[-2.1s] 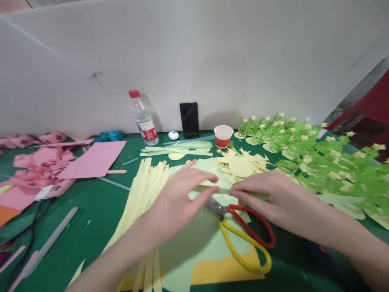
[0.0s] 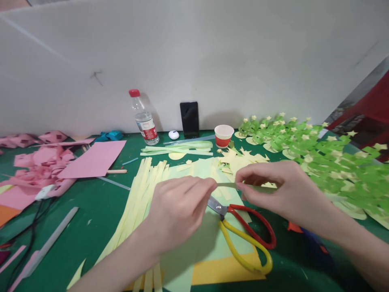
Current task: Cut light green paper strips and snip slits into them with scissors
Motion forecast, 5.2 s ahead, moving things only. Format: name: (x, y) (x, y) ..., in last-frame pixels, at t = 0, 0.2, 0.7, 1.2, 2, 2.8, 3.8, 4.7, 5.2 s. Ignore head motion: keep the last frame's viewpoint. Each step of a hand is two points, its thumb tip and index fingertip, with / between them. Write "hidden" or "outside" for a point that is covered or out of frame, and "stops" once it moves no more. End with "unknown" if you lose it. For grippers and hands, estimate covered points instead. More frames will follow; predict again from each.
light green paper strip: (267, 190) (243, 175) (213, 149) (210, 155) (205, 167) (180, 168) (167, 151) (168, 156) (171, 162)
scissors with red and yellow handles: (224, 212) (224, 212) (224, 212) (224, 212) (224, 212) (224, 211) (234, 219) (239, 215) (240, 213)
left hand: (210, 187)/(215, 193) (193, 173)/(201, 180) unknown
right hand: (240, 184)/(240, 196) (250, 176)/(253, 188) (270, 161)/(273, 168) (271, 147)/(273, 143) (204, 179)/(205, 200) (246, 235)/(224, 213) (258, 269)/(204, 251) (268, 261)/(219, 258) (277, 263)/(219, 238)

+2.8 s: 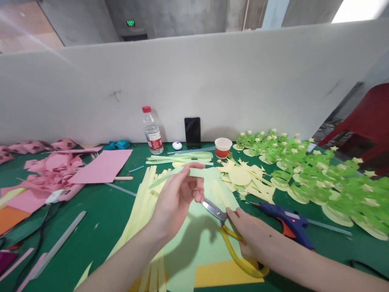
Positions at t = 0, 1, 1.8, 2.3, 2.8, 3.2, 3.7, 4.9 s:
light green paper strip: (190, 171) (179, 159) (180, 163) (182, 167) (188, 172) (190, 172) (190, 172) (195, 181)
scissors with red and yellow handles: (225, 217) (233, 209) (237, 208) (238, 207) (242, 209) (242, 212) (248, 221) (246, 223)
left hand: (190, 166)/(203, 171) (173, 153)/(187, 150) (174, 156)/(188, 157) (184, 160)/(197, 166) (213, 180)/(211, 176) (214, 184)/(213, 182) (213, 188)/(210, 191) (226, 205)/(223, 201)
right hand: (246, 241)/(225, 220) (250, 246)/(209, 237) (258, 243)/(221, 243) (264, 243)/(221, 229) (248, 235)/(217, 234) (248, 228)/(218, 217) (254, 240)/(233, 222) (246, 252)/(222, 230)

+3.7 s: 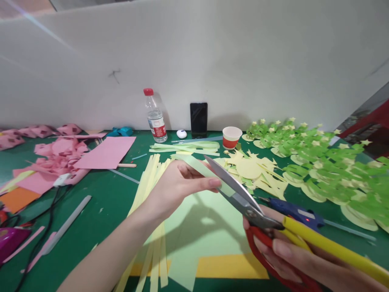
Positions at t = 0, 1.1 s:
light green paper strip: (196, 163) (201, 173)
left hand: (222, 183)/(219, 186) (237, 204)/(234, 198)
right hand: (266, 242)/(240, 218) (259, 258)/(229, 228)

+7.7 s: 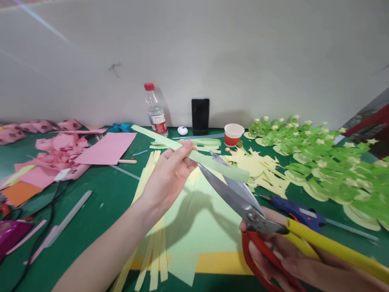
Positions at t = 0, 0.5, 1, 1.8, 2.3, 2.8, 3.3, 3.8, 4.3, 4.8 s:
light green paper strip: (192, 154) (179, 148) (182, 150) (175, 148) (177, 149) (158, 134) (197, 156) (203, 165) (214, 171) (215, 174)
scissors with red and yellow handles: hidden hidden (261, 220) (263, 222) (264, 222) (242, 214) (228, 208) stops
left hand: (193, 142)/(195, 153) (189, 139)/(191, 149) (188, 139)/(188, 148) (189, 140)/(188, 149) (186, 139)/(177, 152) (179, 138)/(168, 147) (208, 161)/(210, 161) (230, 184)/(233, 184) (230, 187)/(228, 181) (230, 188)/(228, 192)

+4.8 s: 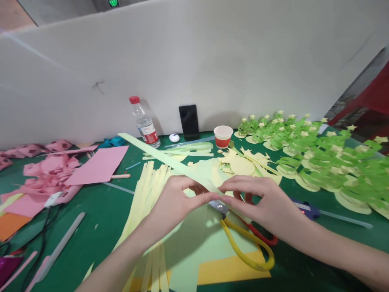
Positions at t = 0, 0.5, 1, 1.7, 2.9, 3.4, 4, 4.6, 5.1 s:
light green paper strip: (204, 181) (212, 185) (219, 206) (207, 215) (232, 207) (231, 208) (235, 209) (236, 214) (238, 213)
left hand: (219, 194)/(218, 198) (225, 196)/(207, 189) (228, 199)/(224, 180) (157, 142)/(176, 140) (227, 208)/(221, 236) (231, 212)/(223, 239) (236, 212)/(220, 238) (235, 215)/(218, 236) (234, 213)/(218, 234)
right hand: (222, 196)/(215, 202) (216, 203)/(224, 210) (216, 209)/(232, 217) (240, 247)/(255, 246) (224, 226)/(242, 241) (220, 220)/(247, 240) (222, 222)/(248, 239) (226, 230)/(254, 248) (226, 230)/(251, 249)

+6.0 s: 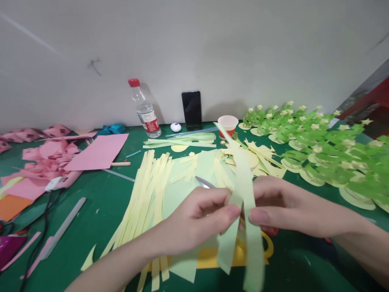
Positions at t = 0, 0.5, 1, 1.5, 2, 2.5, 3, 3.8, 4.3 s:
light green paper strip: (245, 198) (245, 199) (241, 213) (244, 219) (246, 220) (247, 220) (248, 225) (250, 227) (253, 233)
left hand: (242, 207)/(228, 227) (240, 206)/(221, 228) (246, 205)/(226, 229) (242, 215)/(227, 240) (245, 213)/(226, 239) (242, 208)/(226, 231) (254, 216)/(233, 240) (247, 213)/(233, 241) (241, 212)/(233, 239)
right hand: (240, 219)/(255, 235) (239, 216)/(256, 237) (236, 211)/(261, 231) (235, 222)/(260, 235) (236, 218)/(260, 235) (237, 218)/(259, 232) (239, 228)/(271, 232) (235, 216)/(263, 231) (235, 218)/(266, 234)

